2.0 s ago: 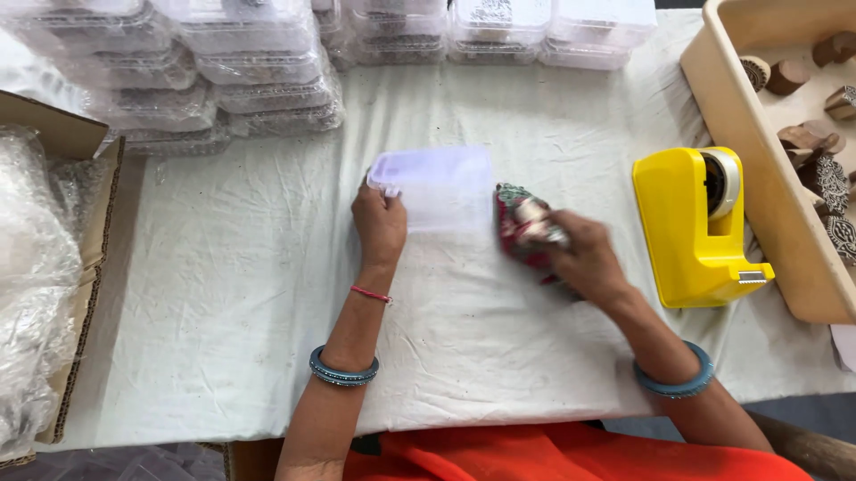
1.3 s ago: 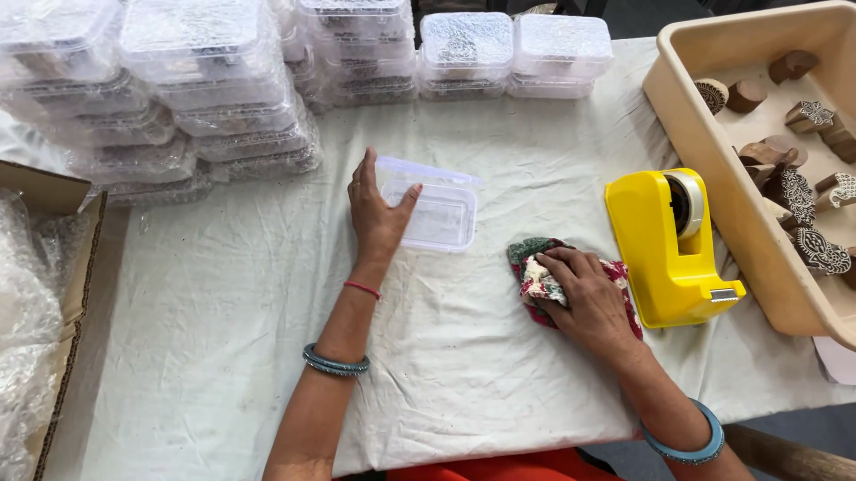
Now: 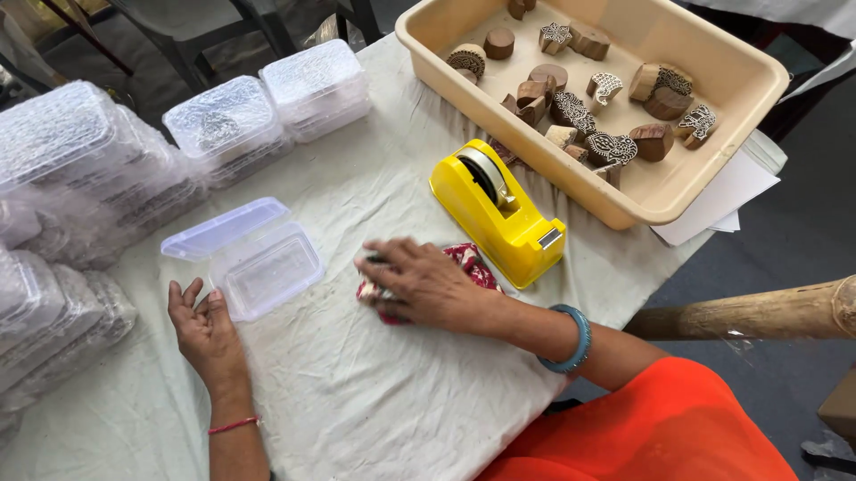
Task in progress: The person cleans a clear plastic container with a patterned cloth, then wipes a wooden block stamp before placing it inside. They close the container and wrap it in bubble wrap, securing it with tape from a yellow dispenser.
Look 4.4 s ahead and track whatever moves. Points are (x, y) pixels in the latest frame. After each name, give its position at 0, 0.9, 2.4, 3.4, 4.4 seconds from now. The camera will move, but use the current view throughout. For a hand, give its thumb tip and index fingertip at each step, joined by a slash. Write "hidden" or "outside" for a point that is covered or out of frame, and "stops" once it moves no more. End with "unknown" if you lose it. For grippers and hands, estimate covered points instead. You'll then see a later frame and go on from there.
red, green and white patterned cloth: (428, 281) (434, 283) (339, 302) (363, 329) (339, 323)
carved wooden block stamp: (572, 114) (570, 101) (288, 342) (274, 350) (291, 368)
left hand: (217, 294)/(175, 279) (227, 295)/(201, 279) (254, 355)/(256, 315) (239, 366)/(256, 331) (251, 361)/(296, 340)
right hand: (380, 293)/(358, 257) (562, 118)/(586, 96) (335, 321)/(297, 298) (316, 407)/(290, 404) (312, 355)/(288, 346)

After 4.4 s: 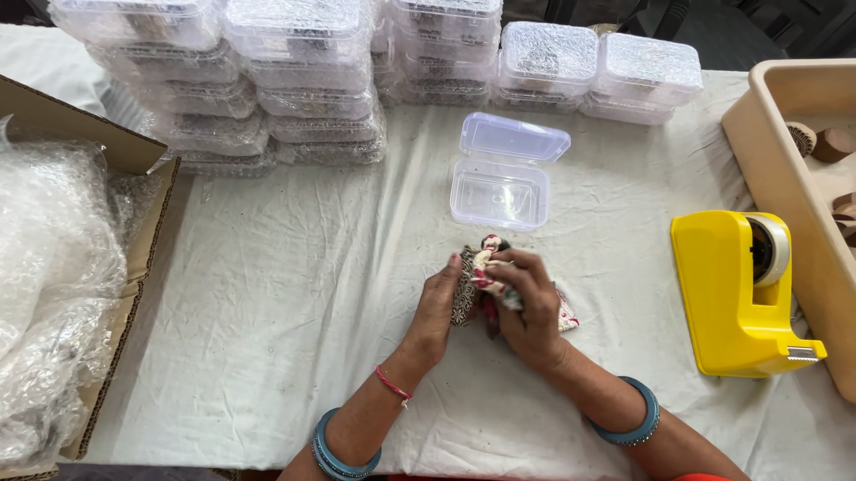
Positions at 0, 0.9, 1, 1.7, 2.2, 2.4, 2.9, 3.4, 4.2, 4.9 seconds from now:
red, green and white patterned cloth: (506, 281) (506, 275) (491, 282) (503, 300) (506, 293) (503, 282) (508, 300) (503, 279) (501, 304) (496, 296)
carved wooden block stamp: (463, 285) (468, 270) (464, 268) (445, 253) (441, 246) (419, 258) (441, 282) (448, 284) (461, 274) (444, 294)
left hand: (452, 256)/(484, 267) (453, 259)/(461, 240) (456, 262)/(461, 241) (436, 253)/(438, 236) (428, 249)/(435, 230) (392, 237)/(423, 220) (421, 247)/(445, 233) (420, 242)/(441, 268) (436, 250)/(440, 239) (429, 254)/(450, 244)
right hand: (496, 287)/(493, 266) (498, 268)/(496, 244) (485, 289)/(472, 251) (461, 326)/(459, 304) (468, 325)/(451, 310) (494, 301)/(493, 292) (441, 317)/(465, 265) (498, 277)/(499, 264) (466, 308)/(494, 287) (471, 314)/(459, 281)

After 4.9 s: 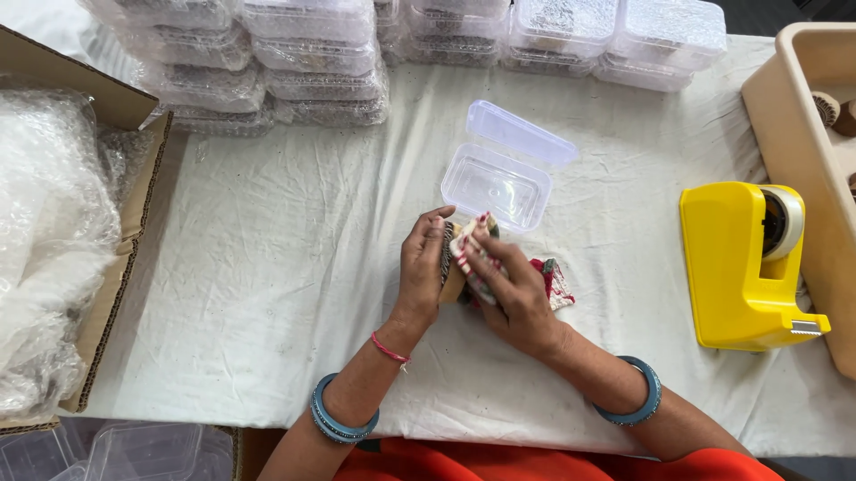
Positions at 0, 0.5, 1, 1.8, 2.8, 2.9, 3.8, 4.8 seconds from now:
red, green and white patterned cloth: (502, 265) (494, 273) (500, 269) (509, 272) (534, 256) (532, 259) (491, 269) (506, 268)
carved wooden block stamp: (449, 261) (437, 249) (451, 263) (472, 230) (485, 231) (486, 232) (475, 222) (473, 243)
left hand: (435, 220)/(457, 210) (428, 211)/(446, 210) (441, 216)/(473, 217) (453, 219)/(455, 200) (462, 225)/(486, 240) (462, 224)/(486, 242) (450, 218)/(476, 221) (463, 226)/(476, 216)
right hand: (476, 282)/(465, 248) (462, 300)/(457, 273) (475, 276)/(476, 235) (511, 241)/(510, 229) (551, 215)/(544, 212) (541, 219)/(538, 206) (475, 299)/(462, 282) (470, 287)/(503, 251)

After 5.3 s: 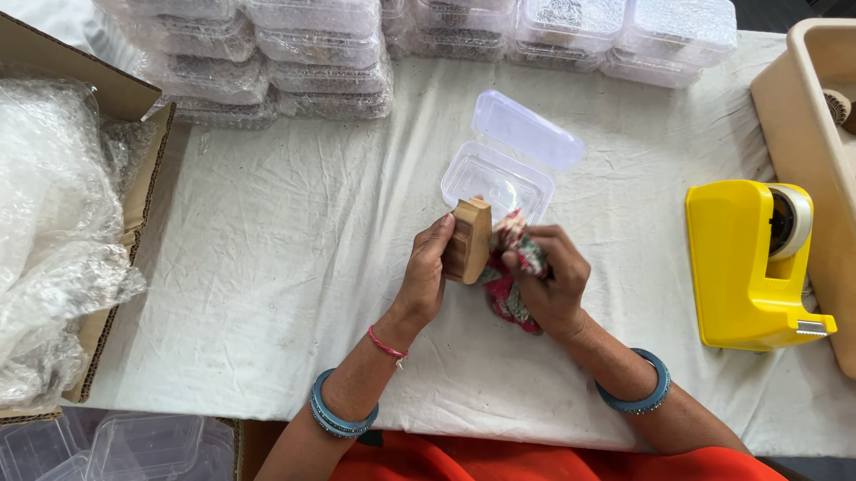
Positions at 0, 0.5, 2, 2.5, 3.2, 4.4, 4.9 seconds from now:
red, green and white patterned cloth: (515, 270) (501, 260) (492, 282) (505, 279) (491, 291) (483, 280) (489, 289)
carved wooden block stamp: (467, 240) (465, 246) (460, 241) (474, 249) (450, 234) (436, 240) (450, 255)
left hand: (445, 216)/(477, 212) (446, 220)/(477, 215) (451, 213)/(476, 207) (468, 224)/(491, 217) (425, 205)/(461, 201) (431, 207)/(451, 210) (439, 209)/(451, 220)
right hand: (502, 252)/(519, 243) (502, 276)/(482, 242) (493, 287)/(480, 257) (503, 253)/(500, 234) (448, 321)/(444, 295) (498, 276)/(490, 259) (453, 321)/(450, 298)

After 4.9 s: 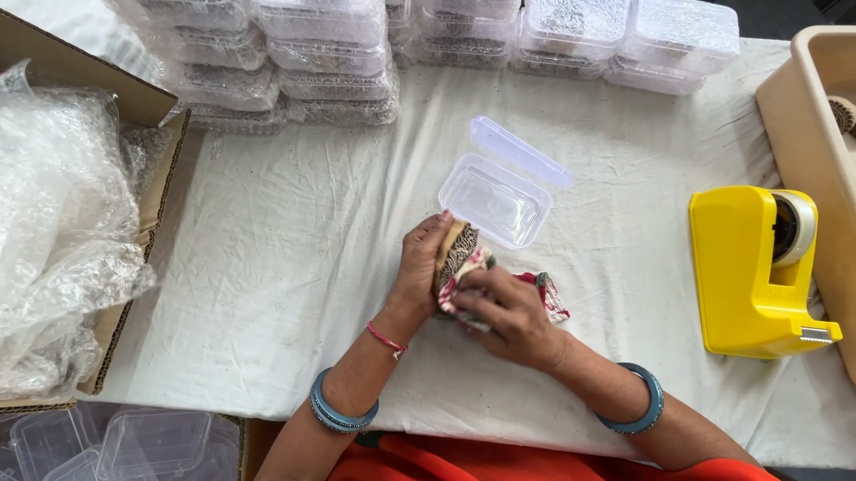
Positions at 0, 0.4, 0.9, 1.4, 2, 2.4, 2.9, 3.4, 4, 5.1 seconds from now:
clear plastic container with hinged lid: (500, 190) (500, 190) (500, 190) (500, 190) (500, 190) (498, 195) (499, 196) (501, 201) (508, 208) (506, 206)
red, green and white patterned cloth: (492, 289) (492, 291) (498, 295) (618, 307) (684, 279) stops
carved wooden block stamp: (456, 257) (469, 266) (464, 263) (455, 261) (467, 277) (508, 203) (485, 202) (494, 202) stops
left hand: (446, 213)/(457, 222) (466, 222)/(480, 240) (456, 218)/(475, 236) (446, 215)/(466, 229) (456, 214)/(490, 231) (447, 216)/(442, 196) (461, 227)/(450, 200) (461, 232)/(437, 192) (452, 216)/(437, 185) (471, 244)/(456, 206)
right hand: (459, 321)/(455, 298) (475, 302)/(468, 281) (459, 327)/(452, 309) (629, 300)/(622, 267) (476, 305)/(452, 258) (504, 223)/(517, 185) (494, 215)/(483, 182) (594, 176)/(609, 152) (536, 242)/(537, 219) (521, 249)/(547, 191)

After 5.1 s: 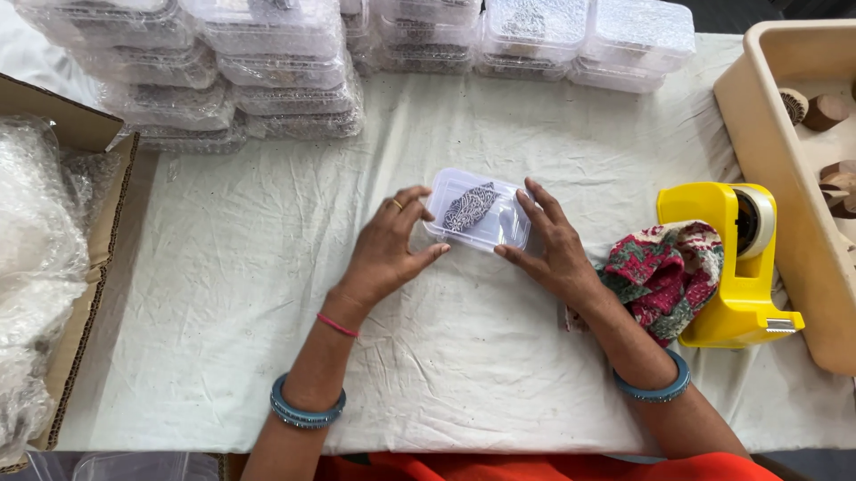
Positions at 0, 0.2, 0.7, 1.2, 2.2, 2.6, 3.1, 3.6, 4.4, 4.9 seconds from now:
clear plastic container with hinged lid: (479, 211) (485, 204) (483, 203) (479, 202) (482, 201) (486, 198) (485, 201) (477, 196) (479, 195) (478, 185)
carved wooden block stamp: (469, 208) (477, 197) (475, 200) (473, 203) (471, 200) (471, 198) (471, 200) (461, 189) (472, 181) (472, 181)
left hand: (447, 251)/(428, 214) (458, 253)/(449, 170) (458, 248)/(455, 175) (453, 247)/(451, 177) (455, 247)/(444, 156) (460, 246)/(443, 164) (468, 249)/(460, 181) (452, 231)/(431, 170) (437, 236)/(429, 187) (40, 255)/(14, 224)
right hand: (497, 253)/(519, 193) (508, 238)/(527, 184) (507, 240)/(523, 184) (505, 244)/(520, 186) (501, 244)/(531, 170) (506, 235)/(526, 171) (494, 244)/(510, 185) (493, 228)/(504, 181) (493, 198)/(506, 151) (493, 197)/(501, 158)

